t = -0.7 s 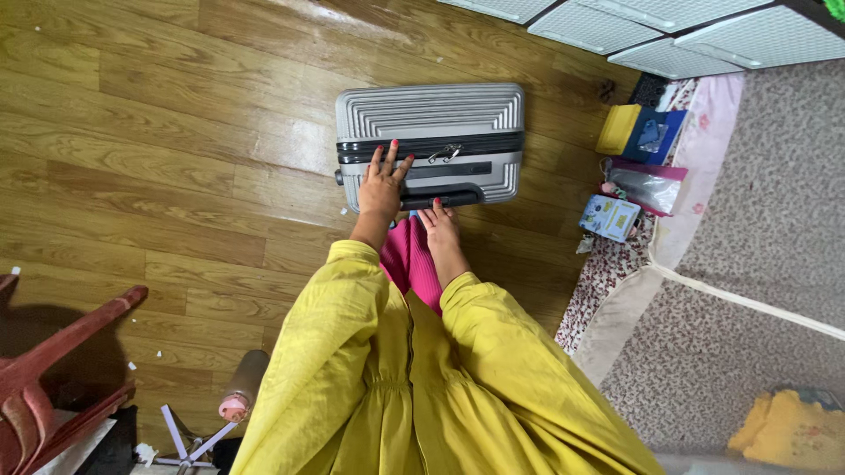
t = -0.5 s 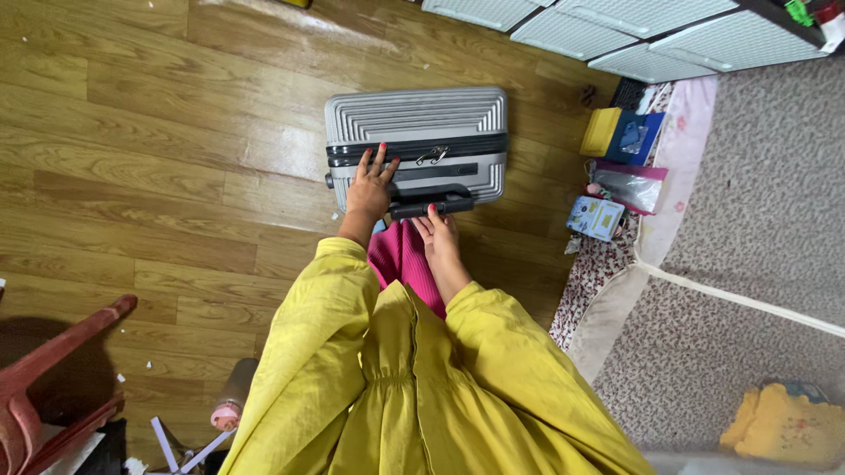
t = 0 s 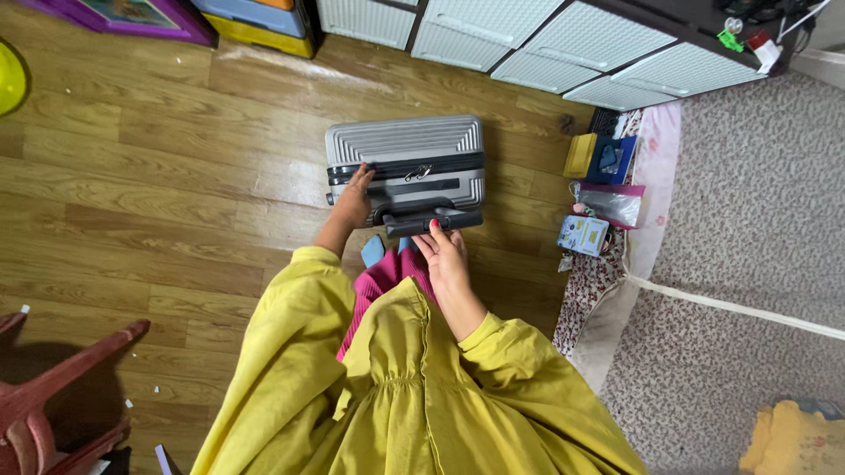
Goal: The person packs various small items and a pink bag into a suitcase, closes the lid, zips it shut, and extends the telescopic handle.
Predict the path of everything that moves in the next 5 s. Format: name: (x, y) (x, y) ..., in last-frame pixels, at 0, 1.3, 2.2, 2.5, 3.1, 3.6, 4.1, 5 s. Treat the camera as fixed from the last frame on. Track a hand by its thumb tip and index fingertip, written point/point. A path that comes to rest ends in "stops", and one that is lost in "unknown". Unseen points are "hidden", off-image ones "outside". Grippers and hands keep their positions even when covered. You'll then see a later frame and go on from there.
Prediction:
silver hard-shell suitcase: (407, 169) (412, 209) (418, 183) (422, 183) (440, 183) (446, 173) (460, 182) (514, 208)
left hand: (362, 198)/(373, 171) (422, 252)/(415, 245) (394, 255)/(402, 235) (397, 251)/(409, 234) (406, 236)/(420, 221) (411, 207)/(395, 167) (420, 186)/(418, 150) (477, 205)/(487, 194)
right hand: (435, 224)/(436, 220) (430, 257)/(439, 244) (418, 257)/(417, 243) (415, 254)/(420, 242) (415, 247)/(429, 234) (414, 215)/(429, 206) (419, 195)/(435, 196) (481, 187)/(487, 187)

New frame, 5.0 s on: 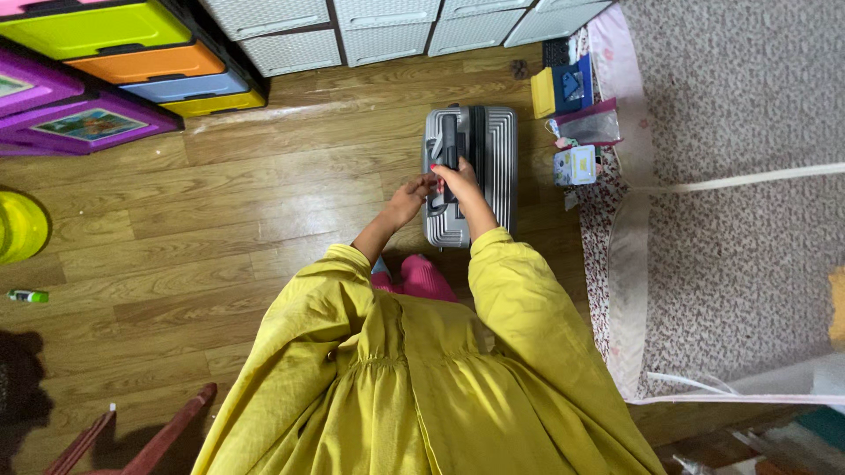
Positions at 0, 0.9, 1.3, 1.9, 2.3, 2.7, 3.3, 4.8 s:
silver hard-shell suitcase: (471, 174) (455, 165) (417, 122) (416, 63) (403, 18) outside outside outside
left hand: (433, 184)/(441, 171) (431, 155)/(426, 159) (403, 100)/(389, 103) outside outside outside outside outside
right hand: (433, 166)/(440, 164) (415, 184)/(413, 177) (372, 120)/(376, 119) (406, 8)/outside outside outside outside outside

